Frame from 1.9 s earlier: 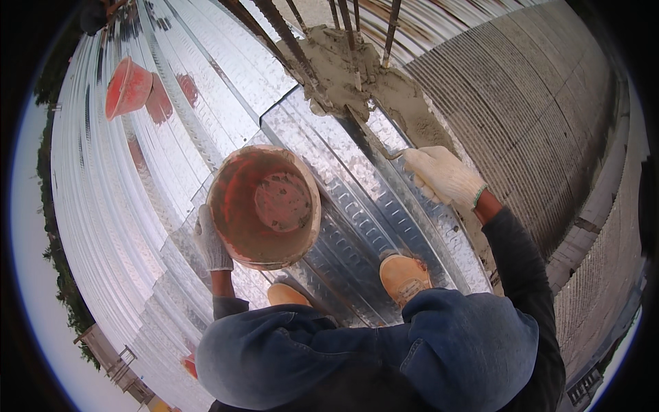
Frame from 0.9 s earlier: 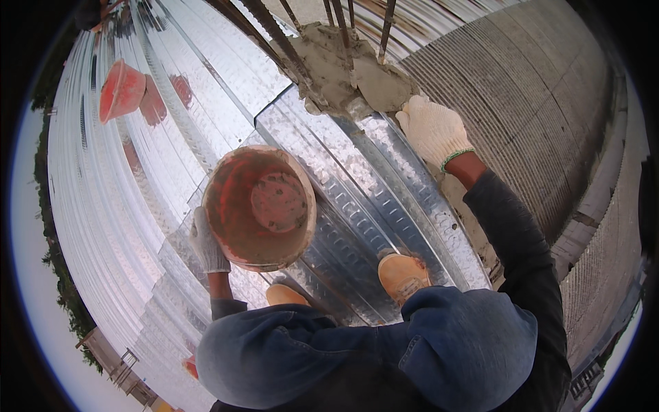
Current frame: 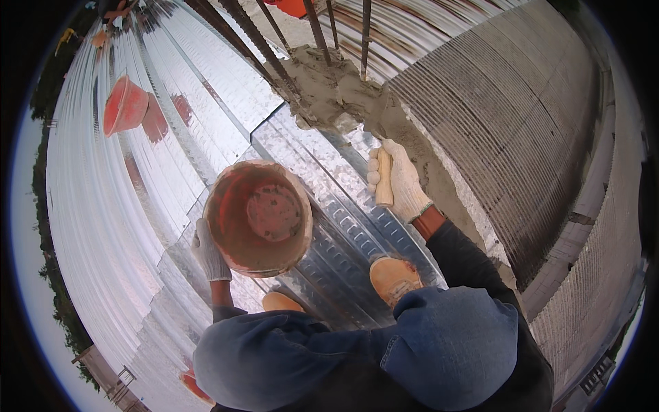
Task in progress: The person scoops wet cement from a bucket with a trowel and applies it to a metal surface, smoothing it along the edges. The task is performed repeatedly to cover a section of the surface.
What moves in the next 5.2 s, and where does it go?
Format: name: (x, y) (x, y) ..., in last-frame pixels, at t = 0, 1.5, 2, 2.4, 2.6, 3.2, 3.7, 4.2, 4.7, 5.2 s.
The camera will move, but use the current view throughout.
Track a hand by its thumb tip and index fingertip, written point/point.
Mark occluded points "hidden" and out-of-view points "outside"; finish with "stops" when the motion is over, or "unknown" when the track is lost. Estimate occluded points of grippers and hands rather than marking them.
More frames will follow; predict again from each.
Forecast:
cement-stained red bucket: (257, 218) (250, 218) (252, 219) (250, 226) (248, 227) (242, 227) (239, 224) (231, 224) (232, 224) (227, 218)
wooden-handled trowel: (379, 126) (393, 143) (404, 120) (412, 148) (435, 173) (399, 114) (472, 219) (460, 230) (415, 212) (442, 242)
left hand: (199, 221)/(212, 221) (195, 220)/(206, 218) (196, 221)/(206, 219) (193, 230)/(202, 226) (192, 229)/(202, 226) (189, 228)/(200, 230) (187, 224)/(198, 224) (185, 223)/(193, 221) (186, 224)/(194, 222) (184, 218)/(190, 219)
right hand: (385, 140)/(374, 155) (391, 181)/(380, 192) (433, 128)/(444, 130) (440, 142)/(451, 138) (463, 166)/(473, 159) (425, 111)/(435, 107) (496, 218)/(504, 211) (473, 250)/(477, 254) (433, 234)/(438, 243) (450, 270)/(455, 278)

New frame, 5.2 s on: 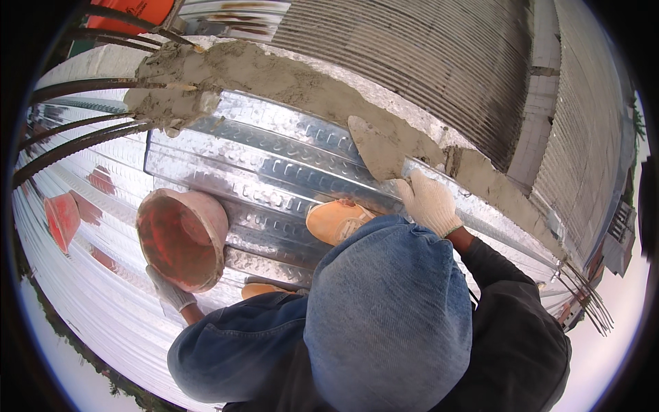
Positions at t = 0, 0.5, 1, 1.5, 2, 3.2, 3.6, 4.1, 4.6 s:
cement-stained red bucket: (182, 240) (183, 235) (192, 229) (188, 229) (190, 227) (205, 220) (198, 230) (196, 226) (187, 222)
wooden-handled trowel: (381, 157) (448, 178) (439, 162) (443, 180) (400, 180) (218, 201) (227, 239) (327, 157) (453, 151)
left hand: (150, 267)/(158, 262) (152, 267)/(159, 258) (152, 269)/(160, 260) (147, 265)/(153, 255) (143, 261)/(150, 251) (162, 236)/(178, 238) (161, 245)/(174, 243) (141, 253)/(153, 246) (127, 246)/(136, 240)
right hand: (403, 185)/(416, 189) (460, 203)/(466, 210) (456, 186)/(460, 204) (462, 200)/(470, 206) (425, 206)/(436, 209) (268, 198)/(257, 189) (263, 235)/(264, 228) (386, 210)/(381, 185) (457, 202)/(461, 194)

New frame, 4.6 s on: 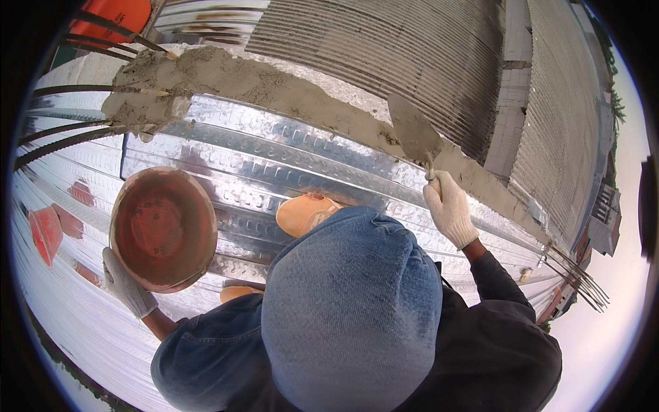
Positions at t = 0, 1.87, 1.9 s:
cement-stained red bucket: (163, 229) (198, 240) (198, 243)
wooden-handled trowel: (418, 137) (205, 237) (205, 241)
left hand: (106, 254)/(114, 249) (176, 267)/(185, 270) (176, 270)/(186, 271)
right hand: (427, 187)/(431, 178) (229, 216)/(222, 199) (228, 218)/(220, 200)

